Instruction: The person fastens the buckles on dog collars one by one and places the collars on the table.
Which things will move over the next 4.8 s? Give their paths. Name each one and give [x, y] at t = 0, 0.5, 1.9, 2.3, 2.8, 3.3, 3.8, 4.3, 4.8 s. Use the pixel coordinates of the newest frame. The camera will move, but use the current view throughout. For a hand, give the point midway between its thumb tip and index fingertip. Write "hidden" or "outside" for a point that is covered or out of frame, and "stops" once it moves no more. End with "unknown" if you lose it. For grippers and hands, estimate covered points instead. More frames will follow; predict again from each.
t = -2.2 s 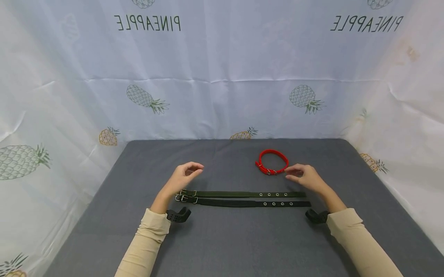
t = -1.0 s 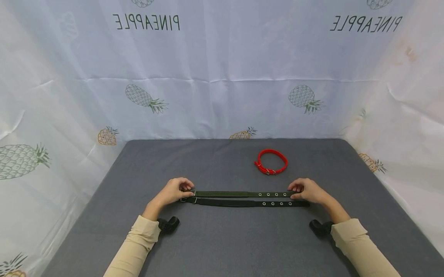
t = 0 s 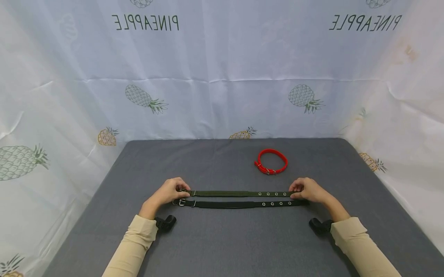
olive green dog collar: [239, 193] [239, 191] [238, 166] [240, 160] [241, 167] [240, 172] [239, 178] [239, 184] [239, 182]
left hand: [188, 196] [187, 192] [182, 169] [187, 166] [196, 160] [204, 159] [213, 159] [220, 161] [225, 164]
right hand: [292, 198] [291, 195] [294, 170] [294, 165] [289, 160] [280, 158] [267, 158] [257, 158] [254, 167]

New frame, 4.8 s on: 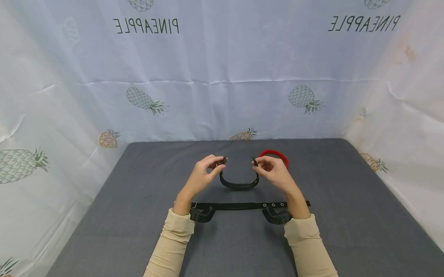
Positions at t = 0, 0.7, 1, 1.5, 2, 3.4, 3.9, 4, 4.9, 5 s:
olive green dog collar: [239, 183] [240, 182] [242, 182] [243, 179] [244, 179] [247, 183] [250, 180] [250, 180] [244, 176] [244, 176]
left hand: [226, 165] [229, 166] [230, 167] [234, 167] [237, 168] [240, 175] [237, 176] [237, 176] [237, 167] [238, 168]
right hand: [254, 168] [246, 171] [244, 172] [243, 173] [242, 175] [238, 170] [243, 168] stops

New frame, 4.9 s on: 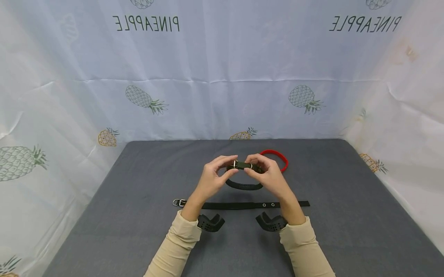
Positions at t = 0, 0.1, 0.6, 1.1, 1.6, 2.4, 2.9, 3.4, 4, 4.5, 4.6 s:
left hand: [237, 166] [238, 167] [238, 169] [238, 168] [238, 169] [233, 165] [225, 158] [219, 154] [226, 157] [238, 164] [239, 165]

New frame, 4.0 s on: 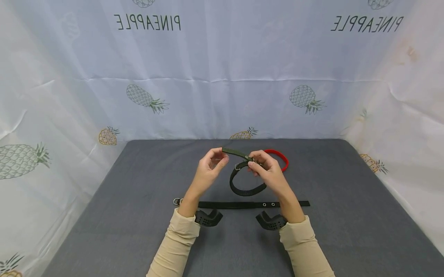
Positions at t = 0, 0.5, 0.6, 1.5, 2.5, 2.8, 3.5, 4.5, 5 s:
left hand: [228, 157] [239, 164] [240, 164] [241, 168] [239, 171] [241, 168] [241, 167] [242, 170] [241, 171]
right hand: [249, 163] [246, 163] [246, 163] [242, 165] [241, 168] [245, 164] [250, 157] [247, 163] [249, 169]

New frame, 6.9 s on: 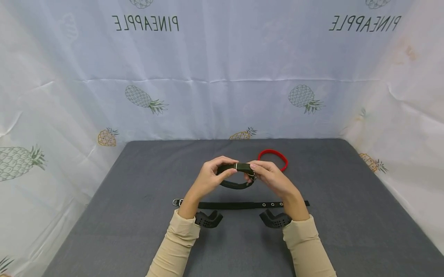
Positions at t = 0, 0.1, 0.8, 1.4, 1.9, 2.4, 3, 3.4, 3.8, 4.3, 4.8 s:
olive green dog collar: [236, 175] [236, 175] [237, 174] [234, 171] [232, 170] [233, 169] [235, 162] [231, 158] [229, 155] [231, 156] [231, 160]
left hand: [238, 169] [238, 169] [238, 170] [233, 165] [227, 161] [226, 163] [214, 164] [213, 173] [213, 172] [214, 172] [217, 171]
right hand: [246, 170] [247, 171] [247, 171] [248, 165] [249, 170] [249, 168] [246, 164] [238, 164] [233, 164] [234, 165] [234, 168]

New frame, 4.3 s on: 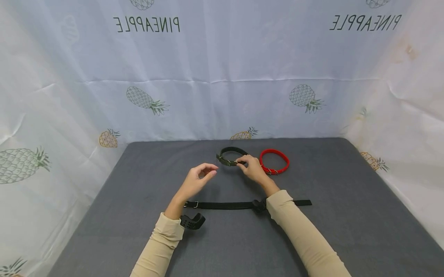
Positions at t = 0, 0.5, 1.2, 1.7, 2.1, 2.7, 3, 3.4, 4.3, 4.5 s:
left hand: [216, 172] [219, 171] [217, 170] [217, 170] [214, 168] [204, 171] [199, 179] [195, 192] [190, 209] [190, 208]
right hand: [236, 165] [235, 168] [233, 169] [232, 169] [234, 165] [262, 170] [275, 179] [292, 193] [301, 207] [301, 206]

